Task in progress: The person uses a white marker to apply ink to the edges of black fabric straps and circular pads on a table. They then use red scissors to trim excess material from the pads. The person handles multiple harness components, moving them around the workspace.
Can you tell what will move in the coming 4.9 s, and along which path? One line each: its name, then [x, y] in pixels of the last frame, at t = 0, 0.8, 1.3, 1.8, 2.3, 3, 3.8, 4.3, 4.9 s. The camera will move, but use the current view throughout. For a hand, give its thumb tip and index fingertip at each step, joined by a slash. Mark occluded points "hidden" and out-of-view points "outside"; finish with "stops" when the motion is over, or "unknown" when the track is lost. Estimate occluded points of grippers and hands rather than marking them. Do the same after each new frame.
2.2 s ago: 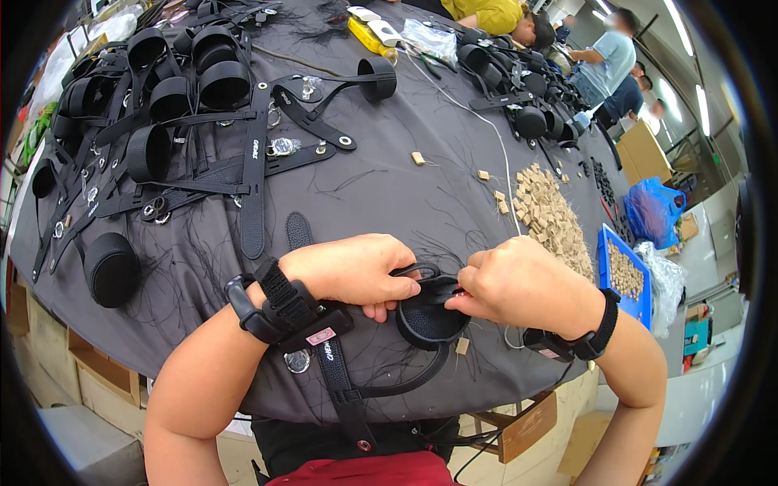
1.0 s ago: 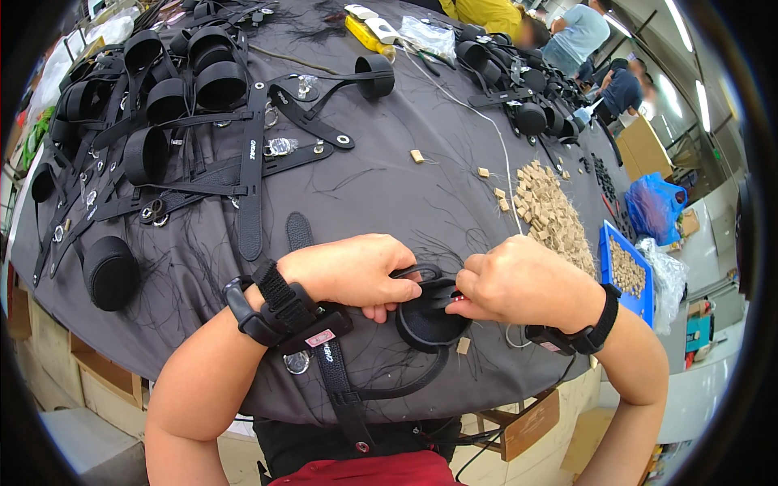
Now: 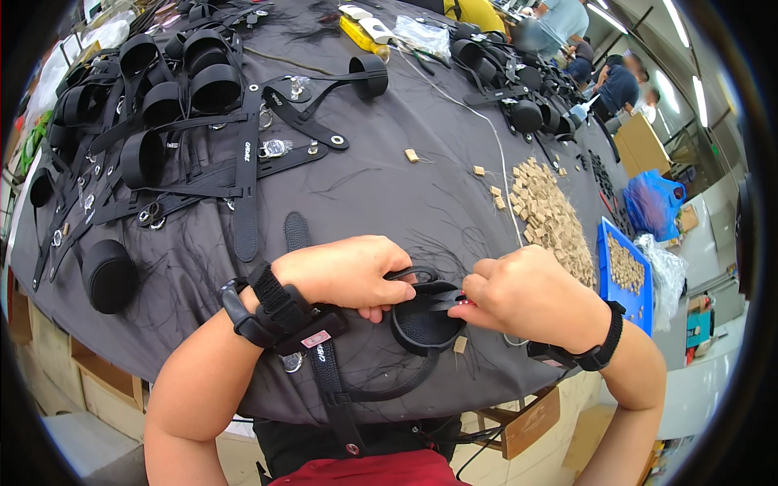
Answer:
red thread scissors: [458, 300] [457, 303] [520, 243] [498, 252] [511, 263] stops
left hand: [412, 295]/[403, 291] [415, 298]/[402, 295] [411, 298]/[402, 292] [405, 299]/[407, 283] [411, 302]/[406, 298] [407, 292]/[410, 290] [405, 289]/[406, 289] [400, 288]/[406, 296] [396, 288]/[408, 289]
right hand: [458, 317]/[491, 300] [461, 317]/[484, 300] [502, 257]/[516, 251] [496, 271]/[497, 237] [448, 309]/[450, 311] [446, 307]/[446, 302] [438, 302]/[440, 298] [428, 306]/[438, 304] [446, 280]/[447, 277]

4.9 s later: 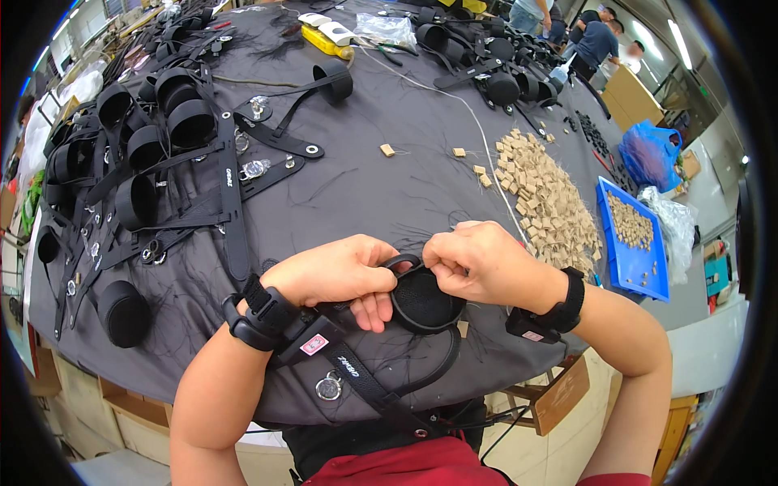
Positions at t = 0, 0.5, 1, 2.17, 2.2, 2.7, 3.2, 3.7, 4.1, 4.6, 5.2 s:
black cup-shaped pad with harness strap: [427, 300] [425, 306] [425, 306] [433, 293] [433, 294] [430, 300] [428, 305] [410, 315] [403, 318] [407, 320] [398, 312]
left hand: [389, 283]/[404, 281] [393, 283]/[402, 283] [393, 283]/[403, 282] [407, 280]/[403, 278] [408, 279]/[403, 278] [419, 275]/[414, 272] [419, 286]/[414, 275] [405, 274]/[403, 266] [360, 279]/[356, 269] [373, 321]/[378, 313] [381, 295]/[379, 285]
right hand: [437, 268]/[437, 265] [440, 292]/[441, 291] [436, 294]/[442, 292] [445, 273]/[439, 252] [445, 273]/[440, 251] [446, 282]/[439, 260] [446, 283]/[443, 260] [427, 290]/[418, 283] [424, 294]/[419, 289] [418, 305]/[424, 292] [418, 300]/[423, 289]

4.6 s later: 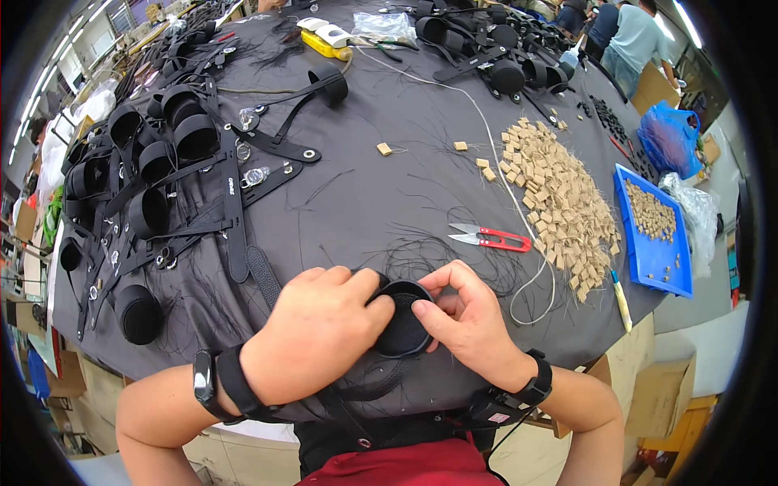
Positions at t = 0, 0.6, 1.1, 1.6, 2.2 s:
left hand: [366, 321]/[371, 313] [377, 295]/[374, 286] [372, 303]/[379, 275] [369, 294]/[385, 286] [374, 292]/[387, 287]
right hand: [413, 306]/[421, 292] [413, 301]/[420, 289] [418, 301]/[423, 282] [402, 287]/[415, 272] [468, 243]/[472, 237]

